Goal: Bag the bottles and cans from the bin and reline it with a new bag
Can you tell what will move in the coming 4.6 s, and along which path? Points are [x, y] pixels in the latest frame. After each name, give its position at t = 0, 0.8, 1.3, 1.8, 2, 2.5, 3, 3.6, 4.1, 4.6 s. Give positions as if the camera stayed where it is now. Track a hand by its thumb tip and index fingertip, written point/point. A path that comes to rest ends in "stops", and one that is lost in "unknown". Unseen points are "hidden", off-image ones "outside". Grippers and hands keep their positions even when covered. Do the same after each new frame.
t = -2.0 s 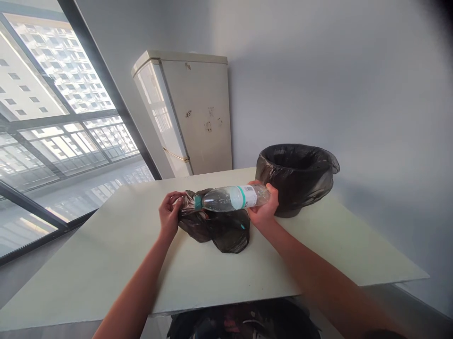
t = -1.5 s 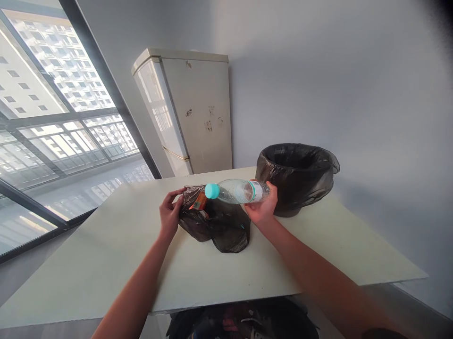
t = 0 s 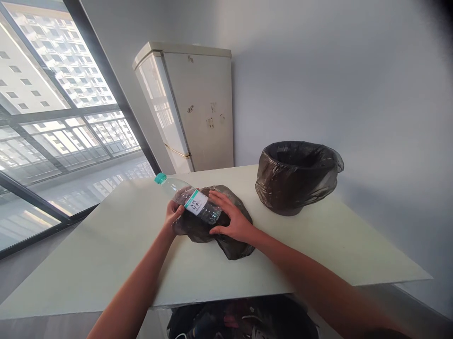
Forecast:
clear plastic bottle with green cap: [190, 200] [128, 195] stops
orange soda can: hidden hidden hidden hidden hidden hidden [214, 209] [210, 211] [161, 188] [166, 194]
loose black plastic bag: [216, 228] [209, 219] [213, 215] [222, 208] [221, 207] [215, 208] [226, 222] [209, 227] stops
left hand: [181, 205]/[187, 189] [141, 197]/[121, 195] [142, 194]/[129, 192] [199, 203]/[202, 201] [194, 201]/[197, 197] [190, 199]/[194, 193] [200, 213]/[204, 214] [208, 228]/[206, 198] [169, 192]/[155, 189] [173, 197]/[162, 194]
right hand: [208, 235]/[206, 197] [223, 214]/[214, 206] [229, 215]/[221, 211] [239, 188]/[237, 192] [245, 194]/[247, 180] [235, 196]/[226, 194] [218, 222]/[213, 201] [212, 222]/[213, 197] [218, 213]/[215, 201] [224, 212]/[224, 215]

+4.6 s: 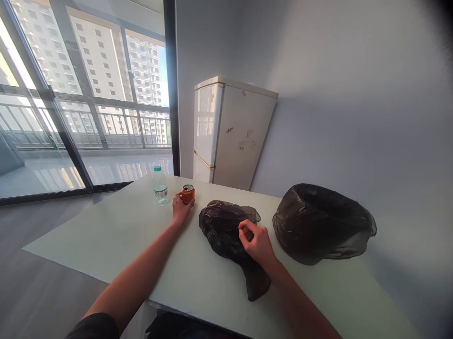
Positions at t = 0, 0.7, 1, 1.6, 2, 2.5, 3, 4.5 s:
loose black plastic bag: [228, 234] [231, 233] [232, 230] [232, 220] [233, 224] [231, 223] [233, 224] [240, 229]
left hand: [192, 200]/[184, 194] [222, 221]/[225, 213] [216, 212]/[218, 203] [209, 206]/[215, 202] [209, 206]/[215, 203] [209, 207]/[215, 204] [206, 214]/[213, 209] [229, 236]/[229, 206]
right hand: [240, 231]/[239, 234] [233, 246]/[227, 243] [246, 230]/[245, 236] [249, 230]/[242, 229] [255, 228]/[255, 214] [250, 231]/[254, 222] [260, 212]/[263, 210] [263, 221]/[261, 210]

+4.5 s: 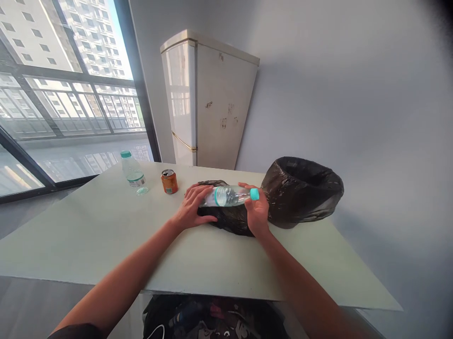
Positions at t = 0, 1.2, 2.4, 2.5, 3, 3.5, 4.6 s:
clear plastic bottle with green cap: [228, 196] [105, 185] [112, 192] stops
orange soda can: [206, 195] [206, 195] hidden hidden [217, 205] [218, 206] hidden
loose black plastic bag: [226, 216] [226, 216] [224, 207] [225, 206] [226, 216] stops
left hand: [216, 217]/[212, 188] [121, 175]/[93, 173] [149, 179]/[149, 176] [183, 184]/[183, 179] [202, 201]/[204, 197] [202, 208]/[210, 194] [200, 192]/[204, 187]
right hand: [248, 198]/[245, 188] [216, 217]/[208, 208] [228, 227]/[225, 236] [228, 230]/[222, 238] [227, 208]/[224, 208] [215, 215]/[221, 202] unknown

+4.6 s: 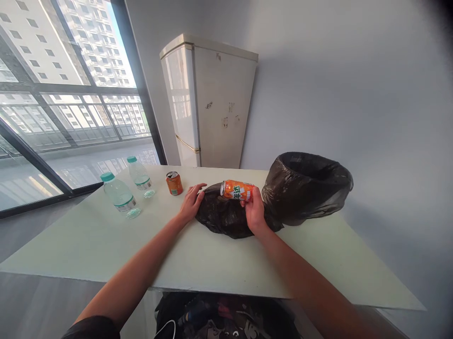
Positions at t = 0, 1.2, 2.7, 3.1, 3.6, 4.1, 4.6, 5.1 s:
orange soda can: hidden [209, 201] [166, 193] [165, 195] [165, 200] stops
loose black plastic bag: [228, 214] [232, 205] [232, 205] [232, 205] [232, 205] [231, 203] [231, 200] [232, 199]
left hand: [203, 192]/[207, 187] [203, 200]/[205, 182] [175, 190]/[167, 185] [173, 190]/[167, 186] [171, 188]/[165, 184] [203, 200]/[200, 201] [196, 186]/[202, 190] [202, 190]/[201, 195]

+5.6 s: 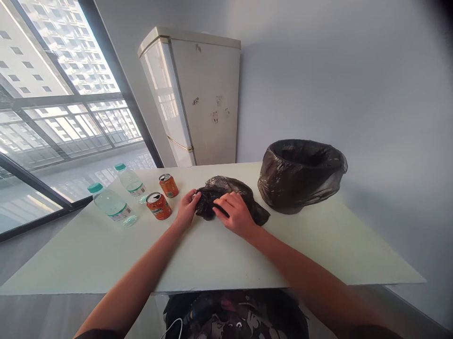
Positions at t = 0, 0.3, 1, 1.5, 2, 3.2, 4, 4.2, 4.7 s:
loose black plastic bag: [230, 194] [234, 197] [236, 197] [240, 203] [231, 200] [215, 221] [220, 211] [232, 206] [227, 198]
left hand: [202, 192]/[200, 198] [208, 197]/[205, 203] [212, 202]/[207, 189] [220, 216]/[218, 204] [219, 210]/[217, 215] [214, 206]/[215, 209] [203, 212]/[212, 206] [204, 212]/[212, 210] [229, 218]/[219, 191]
right hand: [216, 207]/[212, 203] [213, 208]/[210, 205] [223, 198]/[220, 201] [216, 210]/[215, 214] [207, 219]/[208, 217] [207, 222]/[203, 212] [250, 204]/[254, 217] [285, 188]/[277, 208] [253, 185]/[246, 201]

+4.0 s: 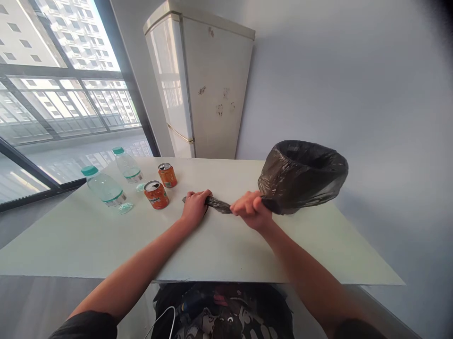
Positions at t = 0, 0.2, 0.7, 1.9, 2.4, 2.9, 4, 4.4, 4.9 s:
loose black plastic bag: [221, 205] [234, 202] [229, 193] [247, 187] [250, 192] [218, 211] [228, 195] [220, 186] [233, 195]
left hand: [201, 204]/[211, 200] [203, 204]/[210, 204] [228, 213]/[221, 185] [224, 208]/[212, 212] [225, 222]/[214, 225] [212, 190]/[223, 212] [222, 207]/[218, 211] [212, 191]/[211, 200] [226, 211]/[215, 219]
right hand: [257, 200]/[256, 214] [295, 188]/[280, 207] [260, 182]/[250, 197] [278, 170]/[270, 169] [243, 182]/[237, 189] [232, 197]/[230, 196] [242, 187]/[239, 185] [239, 187]/[236, 178] [224, 192]/[221, 195]

